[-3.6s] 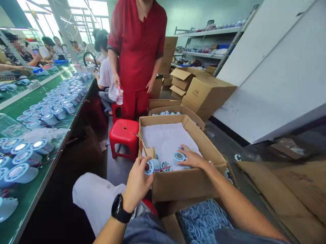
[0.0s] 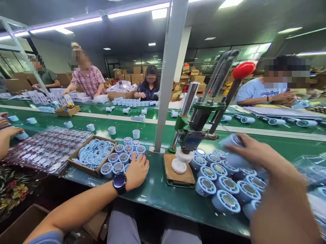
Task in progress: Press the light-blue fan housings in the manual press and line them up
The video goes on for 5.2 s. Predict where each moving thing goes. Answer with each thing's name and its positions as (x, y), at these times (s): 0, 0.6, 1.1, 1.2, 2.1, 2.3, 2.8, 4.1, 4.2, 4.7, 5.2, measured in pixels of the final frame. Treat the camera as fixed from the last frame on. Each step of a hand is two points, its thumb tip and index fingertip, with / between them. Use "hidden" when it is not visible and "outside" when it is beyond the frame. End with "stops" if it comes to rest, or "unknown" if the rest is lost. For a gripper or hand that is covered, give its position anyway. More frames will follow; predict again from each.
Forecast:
light-blue fan housing: hidden (146, 180) (169, 194) (174, 196) (168, 189) (169, 187) (167, 179) (178, 166) (178, 166) (174, 173) (168, 172)
light-blue plastic ring cover: hidden hidden (103, 142) (138, 173) (165, 189) (166, 188) (164, 179) hidden hidden hidden hidden
light-blue plastic ring cover: hidden hidden hidden hidden hidden hidden hidden hidden hidden (105, 147) (145, 185)
left hand: (146, 172)/(149, 163) (108, 142)/(106, 142) (109, 142)/(113, 142) (130, 169)/(136, 169) (165, 198)/(164, 172) (165, 195)/(164, 172) (169, 184)/(164, 171) (112, 148)/(115, 147) (108, 145)/(106, 150) (108, 146)/(110, 145) (144, 200)/(148, 192)

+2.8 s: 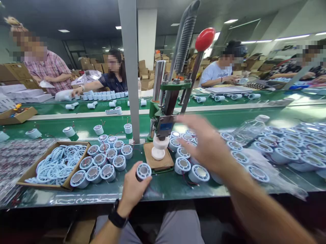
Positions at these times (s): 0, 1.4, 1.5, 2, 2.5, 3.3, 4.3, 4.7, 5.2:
light-blue fan housing: (144, 172) (153, 156) (153, 156) (150, 164) (144, 165) (134, 165) (149, 184) stops
light-blue fan housing: (127, 151) (127, 151) (127, 151) (127, 151) (125, 152) (126, 159) (134, 146) (135, 150) (135, 147)
light-blue plastic ring cover: hidden hidden hidden (67, 156) (127, 183) (129, 184) stops
left hand: (149, 175)/(143, 162) (78, 154)/(83, 152) (74, 152)/(71, 158) (71, 153)/(74, 151) (127, 198)/(130, 189) (131, 193)/(130, 177) (129, 191)/(130, 175) (132, 189)/(131, 177) (130, 192)/(130, 176)
right hand: (175, 136)/(170, 119) (194, 97)/(199, 73) (178, 129)/(202, 107) (146, 162)/(154, 150) (134, 155)/(122, 147) (133, 167)/(135, 153) (136, 152)/(130, 144) (143, 155)/(133, 148) (140, 152)/(134, 144)

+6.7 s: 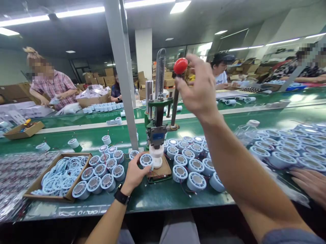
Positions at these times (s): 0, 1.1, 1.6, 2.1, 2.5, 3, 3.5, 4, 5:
light-blue fan housing: (146, 162) (156, 158) (141, 170) (140, 164) (139, 154) stops
light-blue fan housing: hidden hidden hidden hidden (189, 185) (149, 193) (157, 194) (162, 194) (148, 190)
light-blue plastic ring cover: hidden hidden hidden hidden hidden hidden (132, 187) (139, 196) (148, 189)
left hand: (150, 167)/(147, 155) (160, 163)/(155, 150) (140, 180)/(137, 164) (139, 171)/(142, 160) (140, 158)/(138, 153) (86, 156)/(83, 161) (121, 182)/(120, 181) (137, 203)/(142, 187) (151, 193)/(147, 178)
right hand: (179, 77)/(182, 62) (192, 65)/(182, 66) unknown

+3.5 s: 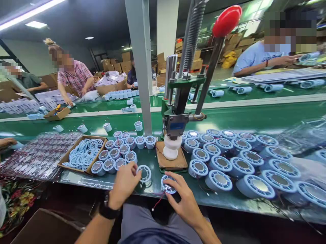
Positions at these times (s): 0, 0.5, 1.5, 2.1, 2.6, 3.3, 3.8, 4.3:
light-blue fan housing: (169, 184) (174, 185) (160, 178) (170, 147) (172, 148) (150, 163) (134, 161) (131, 158)
light-blue plastic ring cover: (144, 174) (150, 182) (159, 178) hidden hidden hidden hidden hidden
left hand: (133, 167)/(132, 166) (147, 188)/(153, 175) (162, 182)/(159, 167) (177, 154)/(173, 140) (176, 152)/(168, 135) (149, 167)/(148, 154) (124, 149)/(129, 142) unknown
right hand: (168, 191)/(163, 184) (169, 191)/(167, 184) (173, 185)/(165, 164) (225, 15)/(207, 31) unknown

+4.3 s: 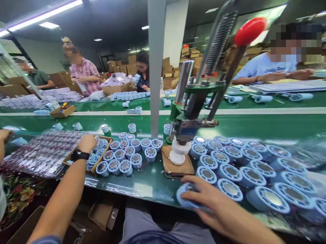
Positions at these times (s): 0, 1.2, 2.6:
light-blue fan housing: (187, 195) (170, 186) (169, 185)
right hand: (198, 203)/(185, 195) (168, 194)/(176, 170) (178, 193)/(169, 170)

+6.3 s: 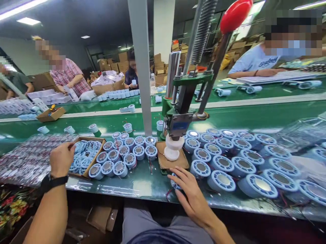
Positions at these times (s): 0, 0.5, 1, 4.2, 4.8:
light-blue fan housing: (177, 181) (180, 182) (164, 182) (142, 163) (142, 161)
light-blue plastic ring cover: (74, 147) (148, 183) (164, 181) hidden hidden
left hand: (77, 144)/(77, 147) (146, 189)/(148, 176) (164, 188)/(163, 169) (140, 172)/(145, 165) (83, 144)/(77, 148)
right hand: (178, 187)/(167, 176) (176, 186)/(177, 173) (167, 191)/(167, 172) unknown

